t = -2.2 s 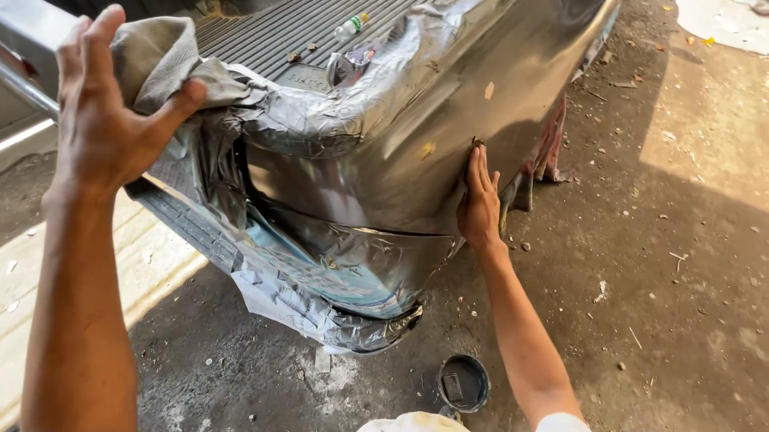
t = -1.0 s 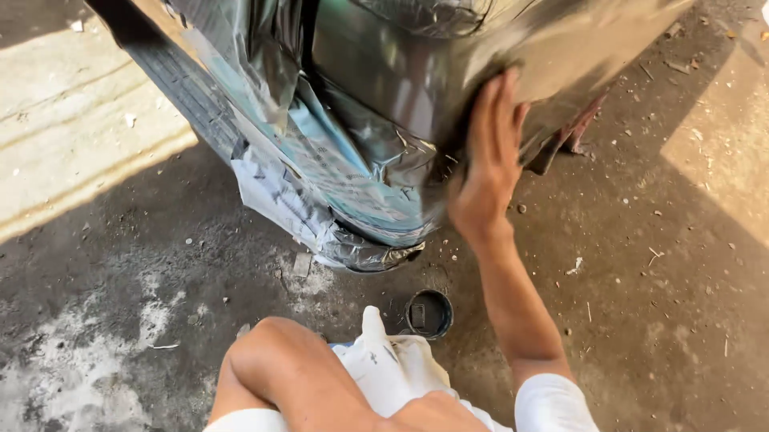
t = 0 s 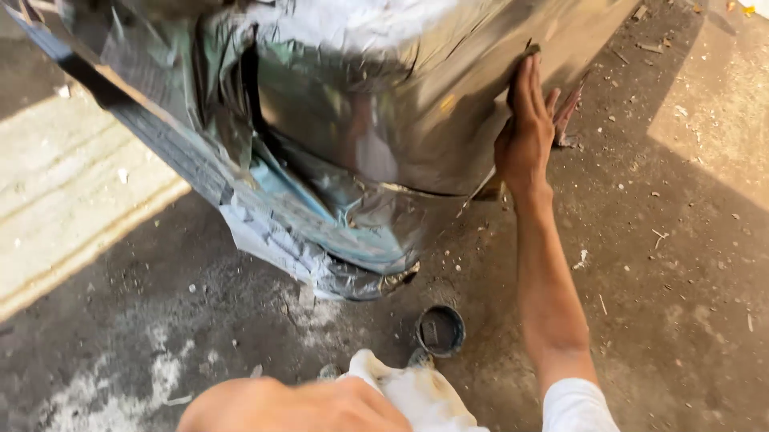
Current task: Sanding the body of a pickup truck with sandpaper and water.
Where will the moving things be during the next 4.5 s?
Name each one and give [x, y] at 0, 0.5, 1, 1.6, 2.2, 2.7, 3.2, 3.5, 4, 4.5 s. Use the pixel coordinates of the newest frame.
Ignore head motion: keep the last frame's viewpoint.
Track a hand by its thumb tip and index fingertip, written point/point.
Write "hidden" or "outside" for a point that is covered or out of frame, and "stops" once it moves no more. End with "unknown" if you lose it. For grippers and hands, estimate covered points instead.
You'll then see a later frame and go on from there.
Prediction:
dark folded sandpaper: [526, 62] [427, 141] [496, 128] [463, 175] [519, 103] [412, 144] [469, 121] [430, 160] [501, 149] [522, 206]
right hand: [494, 119]/[503, 83] [448, 176]/[437, 128] [478, 184]/[484, 133] [464, 207]/[470, 168] [491, 165]/[500, 117] [442, 167]/[427, 130] [468, 167]/[456, 128] [451, 191]/[447, 154] [488, 190]/[492, 152] [506, 203]/[513, 191]

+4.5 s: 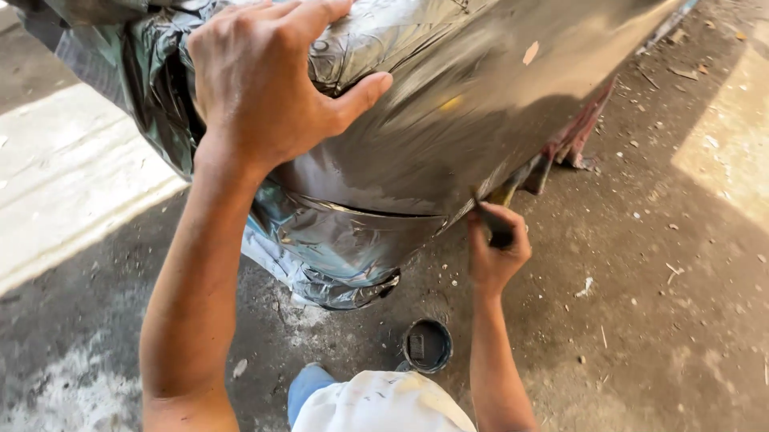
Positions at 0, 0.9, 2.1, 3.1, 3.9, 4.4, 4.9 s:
dark folded sandpaper: [493, 222] [336, 201] [298, 105] [179, 109] [247, 103] [231, 144] [261, 161]
right hand: [476, 217]/[483, 205] [335, 224]/[314, 194] [290, 165]/[288, 94] [182, 115]/[174, 80] [248, 127]/[236, 87] [223, 157]/[219, 126] [260, 171]/[262, 147]

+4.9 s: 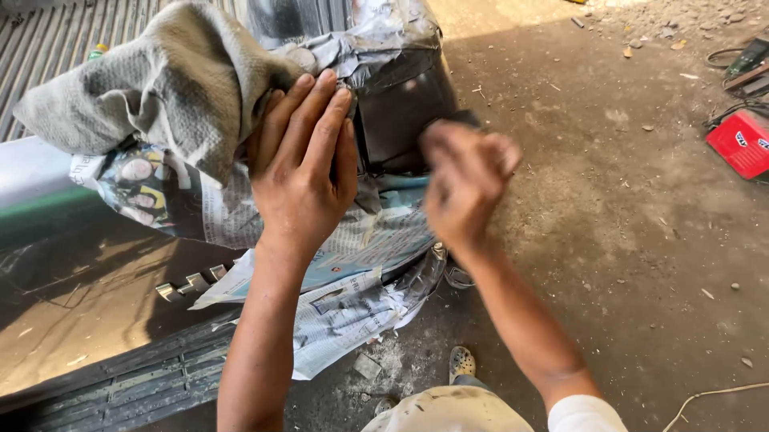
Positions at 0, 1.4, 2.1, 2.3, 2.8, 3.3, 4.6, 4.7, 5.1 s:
dark folded sandpaper: [454, 130] [426, 141] [420, 125] [440, 108] [475, 113] [495, 121] [495, 60] [480, 73] [453, 123]
left hand: [341, 118]/[343, 88] [347, 124]/[341, 94] [347, 120]/[346, 86] [352, 118]/[352, 84] [410, 154]/[401, 126] [474, 153]/[461, 126] [486, 168]/[472, 138] [488, 170]/[474, 141] [487, 225]/[489, 213]
right hand: [460, 135]/[443, 125] [437, 159]/[426, 120] [430, 127]/[401, 109] [449, 139]/[429, 112] [482, 145]/[459, 125] [498, 130]/[490, 105] [503, 89]/[484, 72] [497, 93]/[480, 59] [483, 145]/[462, 119]

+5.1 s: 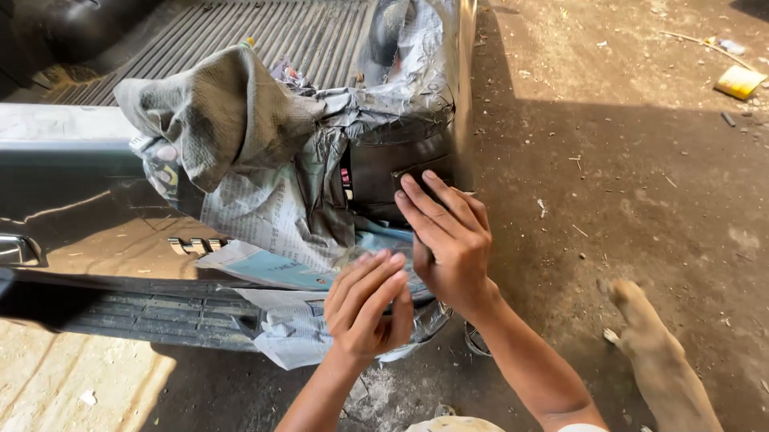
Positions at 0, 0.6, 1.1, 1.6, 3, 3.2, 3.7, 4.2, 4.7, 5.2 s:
dark folded sandpaper: [418, 182] [478, 161] [489, 125] [491, 161] [479, 94] [489, 67] [483, 107] [489, 76] [489, 49] [494, 51]
left hand: [399, 278]/[397, 268] [382, 252]/[371, 240] [488, 213]/[470, 187] [516, 195]/[493, 178] [510, 160]/[487, 134] [511, 144]/[494, 114] [514, 147]/[496, 121] [501, 155]/[489, 127] [517, 159]/[497, 133] [526, 130]/[507, 104]
right hand: [444, 210]/[424, 182] [484, 179]/[470, 164] [493, 153]/[485, 129] [511, 184]/[494, 159] [486, 114]/[482, 89] [494, 97]/[492, 59] [494, 119]/[492, 85] [486, 96]/[490, 67] [481, 68]/[483, 47] [486, 72]/[489, 46]

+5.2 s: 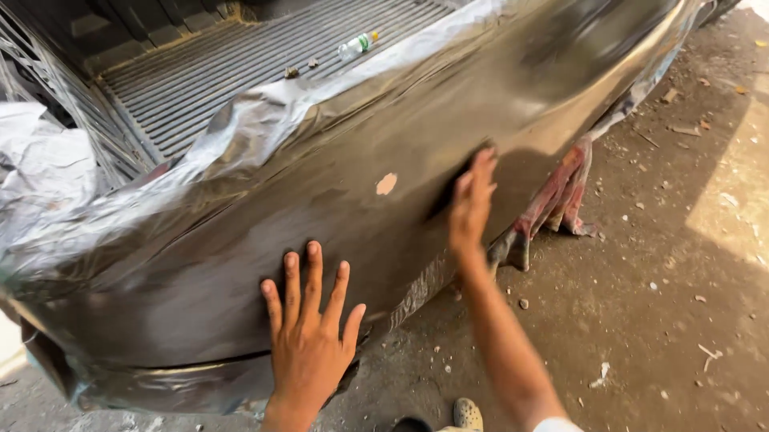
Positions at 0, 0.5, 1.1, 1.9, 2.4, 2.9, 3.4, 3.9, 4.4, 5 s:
dark folded sandpaper: [478, 163] [460, 181] [510, 135] [512, 140] [532, 121] [501, 141] [425, 172] [429, 182] [494, 123] [542, 90]
left hand: [364, 304]/[344, 260] [416, 277]/[403, 232] [440, 283]/[432, 243] [409, 267]/[396, 232] [411, 266]/[399, 232] [409, 263]/[400, 232] [407, 262]/[398, 223] [410, 261]/[401, 227] [441, 257]/[421, 217] [431, 217]/[392, 192]
right hand: [456, 184]/[473, 155] [455, 197]/[473, 165] [484, 167]/[502, 133] [482, 166]/[514, 134] [493, 151]/[525, 123] [482, 157]/[516, 134] [428, 184]/[460, 146] [432, 186]/[461, 144] [480, 149]/[507, 108] [514, 119]/[538, 98]

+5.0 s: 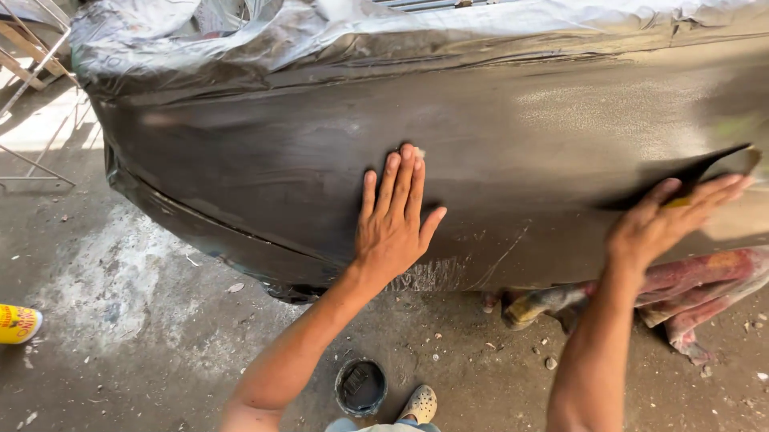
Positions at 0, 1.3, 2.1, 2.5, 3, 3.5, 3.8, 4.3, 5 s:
dark folded sandpaper: [721, 174] [364, 410] [366, 387] [409, 406] [530, 423] [558, 380] [708, 277] [733, 163] [711, 178]
left hand: [442, 210]/[416, 159] [359, 428]/[357, 422] [370, 430]/[372, 429] [401, 407]/[411, 406] [513, 405]/[526, 417] [527, 363]/[535, 378] [541, 331]/[525, 331] [437, 190]/[456, 161] [414, 184]/[424, 149]
right hand: [649, 185]/[708, 181] [369, 423]/[372, 415] [369, 379]/[366, 375] [409, 400]/[411, 389] outside [563, 398]/[573, 362] [690, 273]/[743, 248] [646, 160]/[721, 135] [715, 198]/[766, 161]

